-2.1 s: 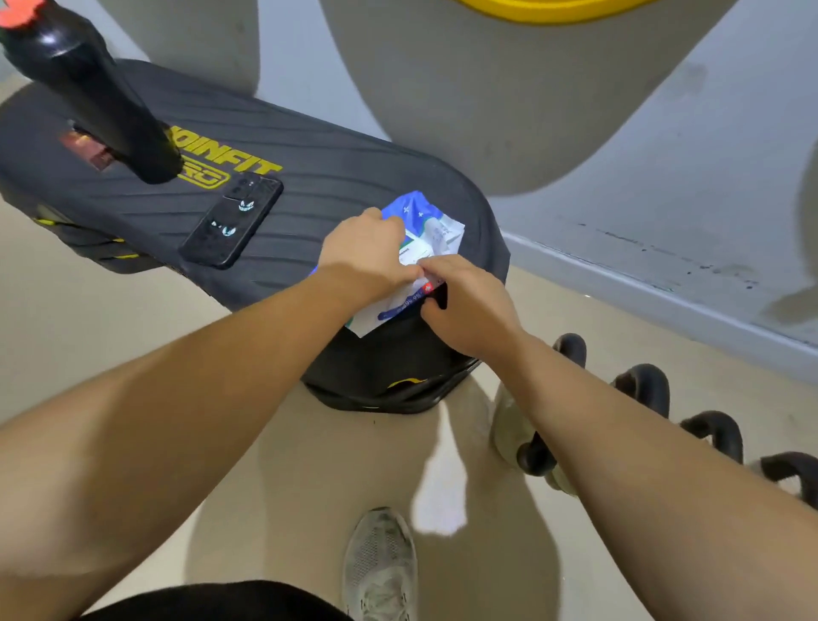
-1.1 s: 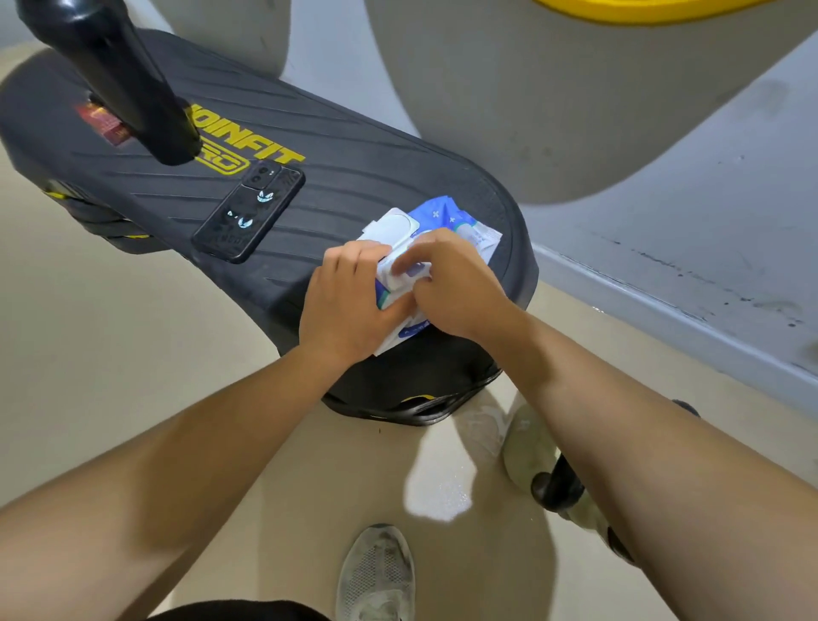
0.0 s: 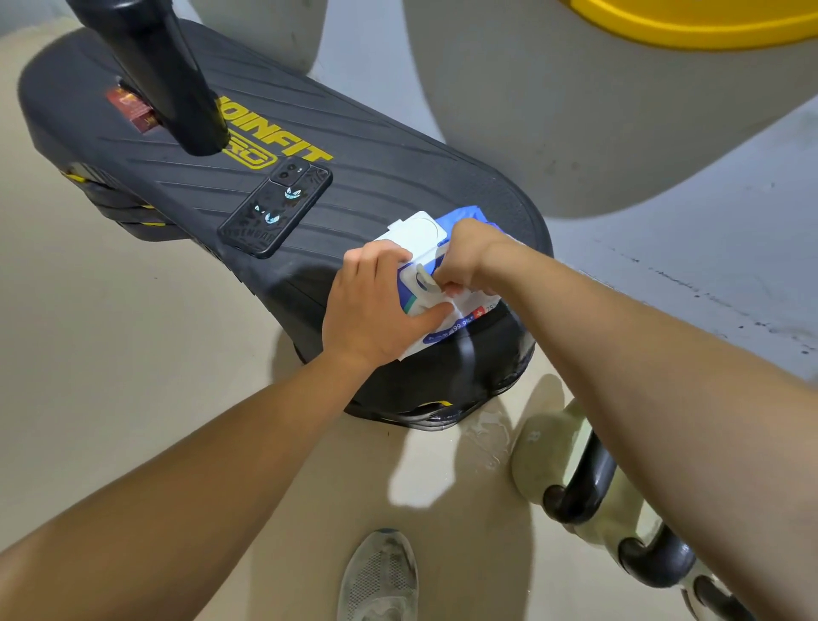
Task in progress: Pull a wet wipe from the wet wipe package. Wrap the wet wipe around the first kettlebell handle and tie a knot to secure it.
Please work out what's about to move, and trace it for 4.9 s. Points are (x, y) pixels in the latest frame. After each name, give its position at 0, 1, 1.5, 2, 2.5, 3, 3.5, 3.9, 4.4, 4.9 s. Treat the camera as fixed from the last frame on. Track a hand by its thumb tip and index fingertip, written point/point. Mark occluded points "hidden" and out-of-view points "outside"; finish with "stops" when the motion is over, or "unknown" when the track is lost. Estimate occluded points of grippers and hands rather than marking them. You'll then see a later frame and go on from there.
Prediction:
blue and white wet wipe package: (432, 282) (435, 275) (436, 281) (451, 276) (466, 265) (532, 353) (532, 353) (532, 353) (532, 353) (450, 281)
white wet wipe: (435, 278) (454, 249) (464, 237) (521, 122) (568, 128) (710, 173) (767, 380) (699, 267) (525, 226) (476, 283)
white wet wipe: hidden hidden hidden hidden hidden (598, 231) outside (642, 175) (503, 208) (416, 274)
left hand: (448, 304)/(405, 258) (446, 301)/(405, 257) (444, 300)/(403, 256) (448, 299)/(407, 256) (510, 272)/(457, 193) (577, 74)/(563, 104) outside (654, 150)/(652, 165) (504, 220)/(488, 203) (417, 291)/(431, 275)
right hand: (452, 277)/(458, 270) (467, 237)/(474, 249) (457, 210)/(481, 211) (545, 108)/(538, 104) (585, 96)/(564, 112) (693, 124)/(657, 161) (658, 287)/(641, 219) (632, 220)/(684, 261) (493, 235)/(489, 207) (476, 280)/(499, 283)

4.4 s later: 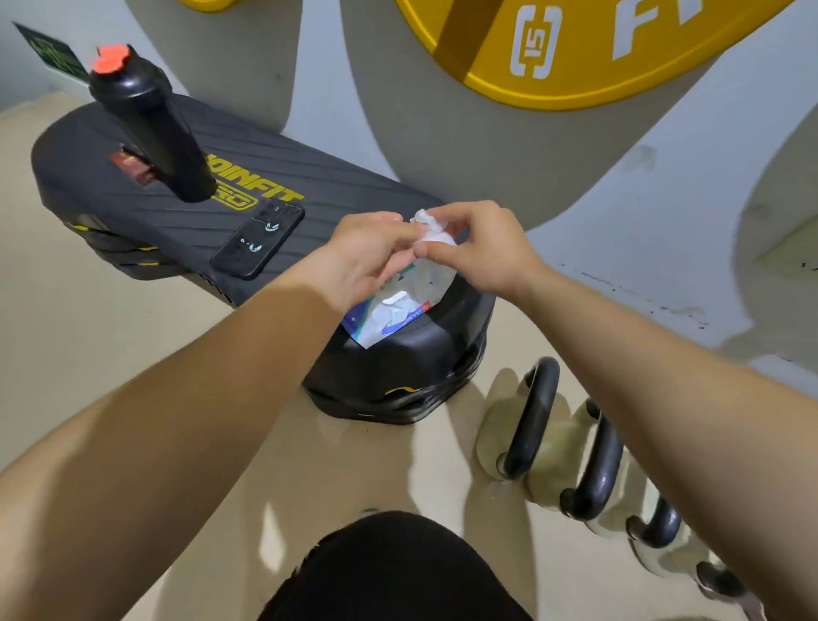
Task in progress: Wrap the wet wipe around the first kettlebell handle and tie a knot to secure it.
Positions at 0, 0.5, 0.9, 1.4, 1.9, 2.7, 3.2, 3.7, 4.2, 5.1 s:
blue and white wet wipe package: (396, 298) (388, 278) (390, 279) (388, 280) (389, 277) (394, 269) (393, 274) (400, 271) (383, 271) (383, 271)
white wet wipe: (441, 236) (422, 286) (405, 259) (416, 297) (423, 292) (436, 282) (428, 328) (465, 312) (605, 324) (788, 494)
white wet wipe: (424, 224) (374, 282) (378, 285) (382, 278) hidden hidden hidden hidden hidden hidden
left hand: (425, 232)/(415, 222) (375, 295)/(386, 283) (379, 289)/(389, 285) (368, 276)/(375, 280) (374, 277)/(377, 274) (392, 272)/(372, 272) (365, 254)/(349, 218) (396, 298)/(396, 296) (586, 335)/(586, 316) (657, 511)/(655, 503)
right hand: (417, 243)/(416, 225) (421, 283)/(440, 285) (402, 259)/(408, 251) (407, 279)/(405, 292) (389, 265)/(399, 265) (437, 253)/(425, 255) (424, 291)/(409, 281) (473, 282)/(455, 284) (643, 308)/(589, 272) outside

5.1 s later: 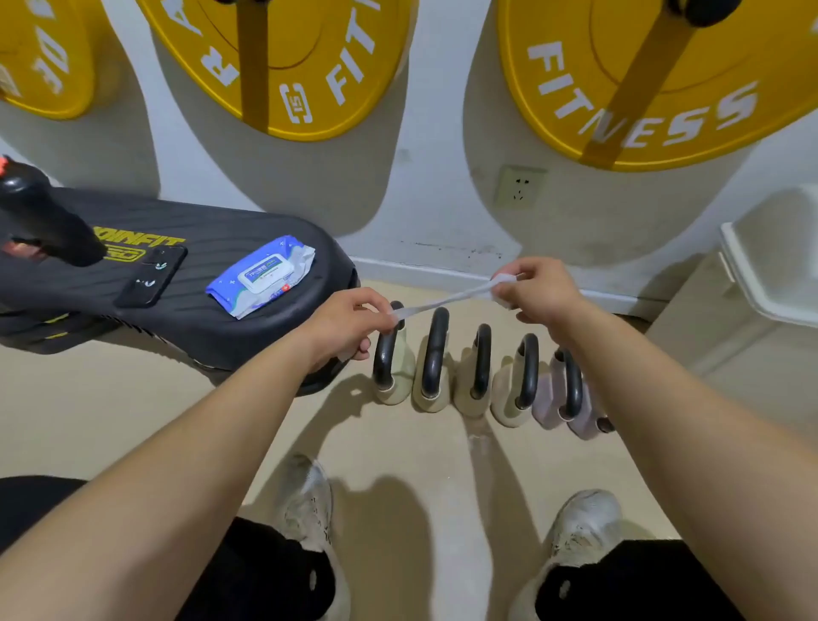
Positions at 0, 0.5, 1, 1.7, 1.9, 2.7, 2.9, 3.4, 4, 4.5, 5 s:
white wet wipe: (450, 297) (393, 325) (389, 329) (388, 331) (389, 329) (393, 328) (389, 321) (391, 298) (392, 299) (383, 334) (380, 375)
left hand: (393, 326)/(391, 323) (362, 327)/(365, 327) (376, 334)/(379, 348) (375, 325)/(377, 332) (381, 319)/(378, 323) (388, 325)/(387, 324) (383, 320)/(385, 320) (391, 302)/(390, 301) (393, 304)/(396, 300) (376, 338)/(380, 332) (370, 376)/(371, 368)
right hand: (502, 292)/(493, 289) (423, 319)/(415, 311) (400, 338)/(391, 337) (397, 343)/(385, 344) (399, 342)/(395, 341) (400, 332)/(399, 320) (381, 342)/(380, 321) (407, 291)/(386, 299) (418, 291)/(398, 300) (410, 336)/(385, 331) (410, 372)/(388, 368)

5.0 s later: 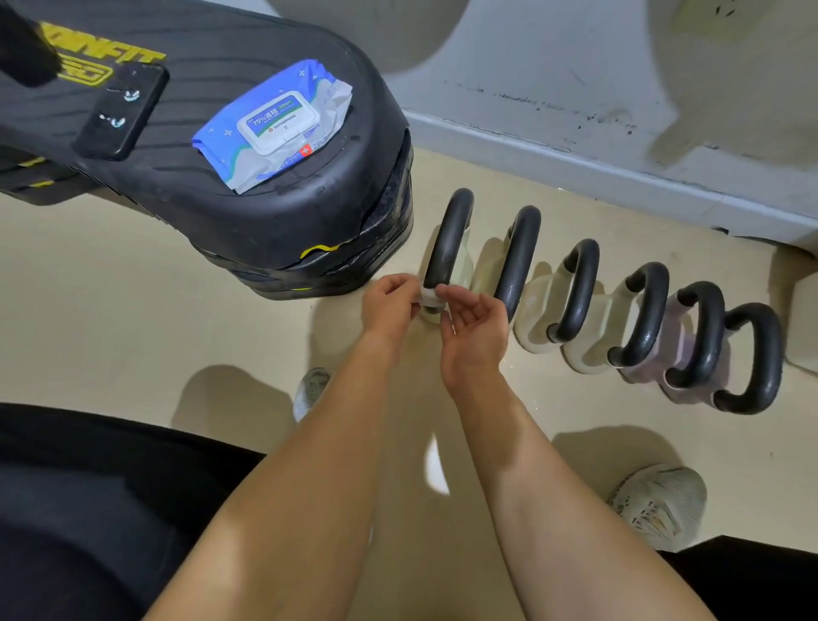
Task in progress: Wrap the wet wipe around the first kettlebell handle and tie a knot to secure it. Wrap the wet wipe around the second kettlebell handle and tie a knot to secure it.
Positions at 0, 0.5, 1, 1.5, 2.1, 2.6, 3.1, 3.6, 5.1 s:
white wet wipe: (432, 297) (434, 315) (429, 314) (429, 305) (452, 214) (472, 212) (445, 208) (501, 143) (523, 247)
left hand: (417, 293)/(420, 284) (421, 299)/(425, 289) (418, 298)/(428, 292) (422, 298)/(429, 287) (447, 214)/(453, 208) (442, 218)/(446, 222) (429, 191)/(442, 190) (535, 56)/(559, 39) (504, 233)/(504, 263)
right hand: (475, 301)/(446, 292) (436, 329)/(443, 307) (428, 324)/(428, 292) (426, 319)/(439, 287) (457, 198)/(455, 212) (477, 198)/(452, 218) (489, 233)/(489, 201) (448, 199)/(439, 187) (543, 249)/(528, 249)

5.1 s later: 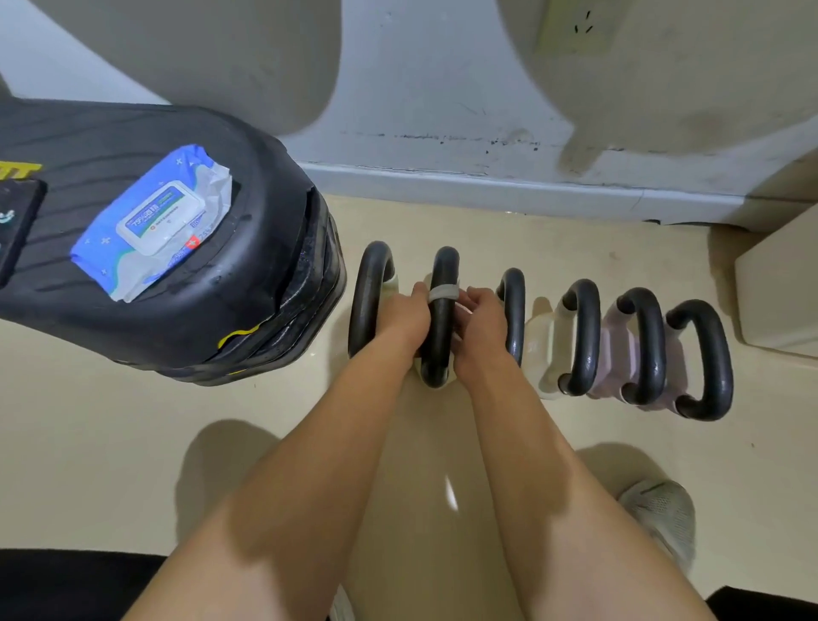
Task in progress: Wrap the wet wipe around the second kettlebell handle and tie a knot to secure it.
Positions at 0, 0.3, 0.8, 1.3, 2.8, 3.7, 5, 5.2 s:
white wet wipe: (444, 293) (443, 294) (448, 273) (440, 292) (452, 249) (443, 365) (442, 334) (444, 292)
left hand: (422, 282)/(432, 309) (423, 288)/(429, 279) (443, 279)/(441, 269) (411, 283)/(418, 279) (440, 241)/(449, 247) (423, 375)/(419, 373) (418, 342)/(425, 329) (426, 305)/(438, 294)
right hand: (463, 293)/(445, 299) (455, 294)/(441, 300) (442, 284)/(428, 258) (473, 289)/(464, 301) (470, 258)/(440, 265) (453, 393)/(440, 364) (452, 339)/(435, 350) (457, 295)/(443, 306)

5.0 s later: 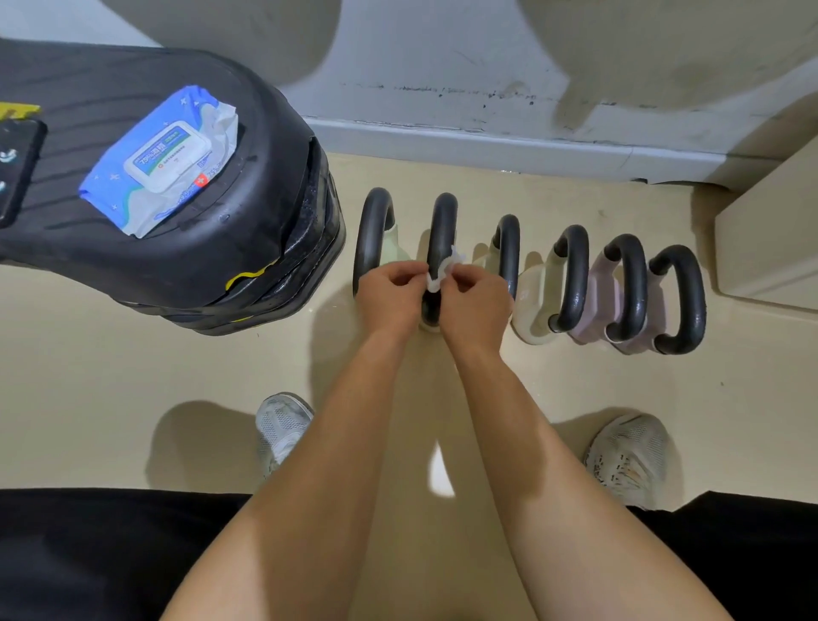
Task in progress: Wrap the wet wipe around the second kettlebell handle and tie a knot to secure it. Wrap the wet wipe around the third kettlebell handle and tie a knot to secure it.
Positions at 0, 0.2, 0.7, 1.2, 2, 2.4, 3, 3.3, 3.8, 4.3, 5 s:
white wet wipe: (442, 270) (445, 232) (451, 189) (450, 184) (526, 231) (514, 247) (509, 252) (513, 259) (510, 231) (513, 241) (518, 256)
left hand: (419, 279)/(426, 267) (427, 245)/(439, 235) (429, 196)/(443, 201) (421, 165)/(444, 167) (472, 228)/(471, 243) (488, 233)/(497, 265) (489, 246)/(506, 247) (495, 253)/(499, 236) (505, 247)/(514, 229) (515, 264)/(538, 246) (506, 248)/(508, 266)
right hand: (452, 274)/(436, 284) (457, 234)/(443, 245) (454, 194)/(450, 204) (485, 212)/(480, 191) (557, 244)/(542, 243) (531, 231)/(503, 249) (519, 268)/(505, 270) (516, 271)/(502, 267) (518, 273)/(502, 277) (528, 258)/(517, 241) (520, 280)/(500, 263)

